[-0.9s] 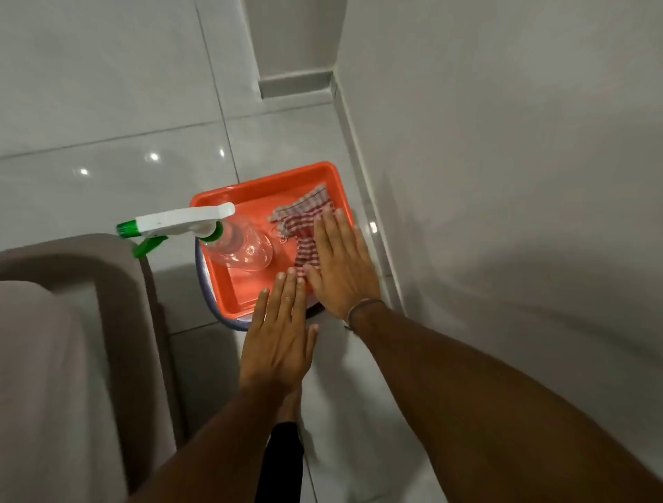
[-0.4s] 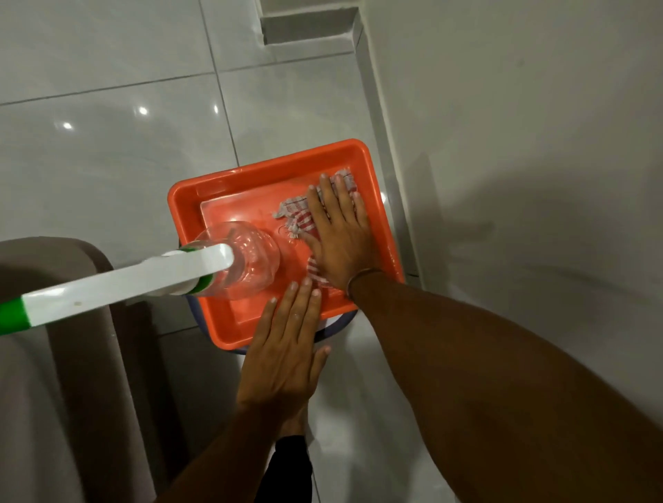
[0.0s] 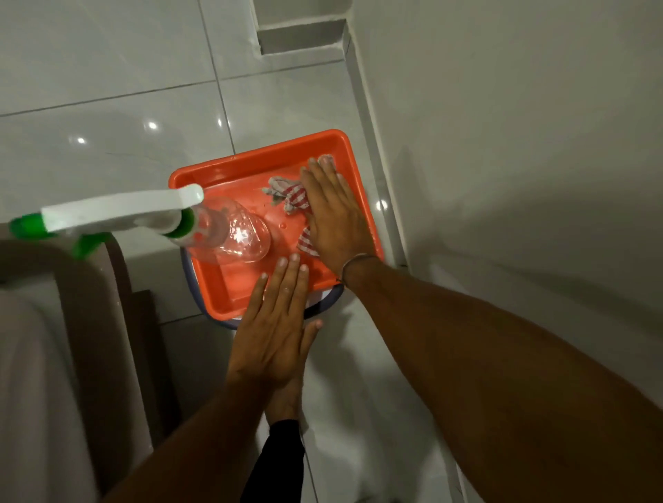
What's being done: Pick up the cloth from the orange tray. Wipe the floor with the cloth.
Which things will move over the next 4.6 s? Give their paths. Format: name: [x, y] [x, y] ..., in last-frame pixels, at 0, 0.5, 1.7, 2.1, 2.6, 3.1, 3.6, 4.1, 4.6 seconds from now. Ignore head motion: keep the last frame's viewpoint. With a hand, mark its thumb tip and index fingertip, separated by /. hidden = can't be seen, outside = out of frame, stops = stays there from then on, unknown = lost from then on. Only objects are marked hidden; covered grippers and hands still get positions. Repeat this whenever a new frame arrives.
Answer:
red and white checkered cloth: [307, 200] [398, 432] [379, 342] [382, 325] [392, 352] [402, 386] [412, 427] [420, 460] [399, 381]
left hand: [317, 317]/[299, 270] [361, 480]/[328, 424] [359, 381]/[345, 356] stops
right hand: [303, 212]/[313, 169] [398, 440]/[417, 399] [378, 350]/[386, 326] [382, 331]/[392, 310] [390, 360]/[401, 339] [400, 393]/[411, 370] [411, 434]/[421, 412] [417, 464]/[429, 442] [398, 386]/[407, 364]

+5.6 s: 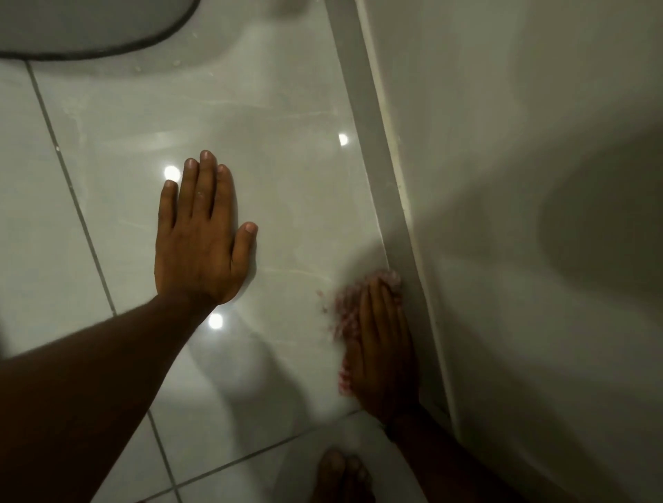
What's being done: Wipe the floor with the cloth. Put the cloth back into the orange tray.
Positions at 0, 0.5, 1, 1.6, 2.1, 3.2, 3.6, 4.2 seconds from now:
red and white checkered cloth: [358, 319] [335, 239] [318, 177] [333, 230] [335, 230] hidden hidden hidden
right hand: [357, 336]/[370, 294] [330, 249]/[348, 210] [319, 200]/[338, 159] [327, 232]/[343, 191] [330, 263]/[351, 208] unknown

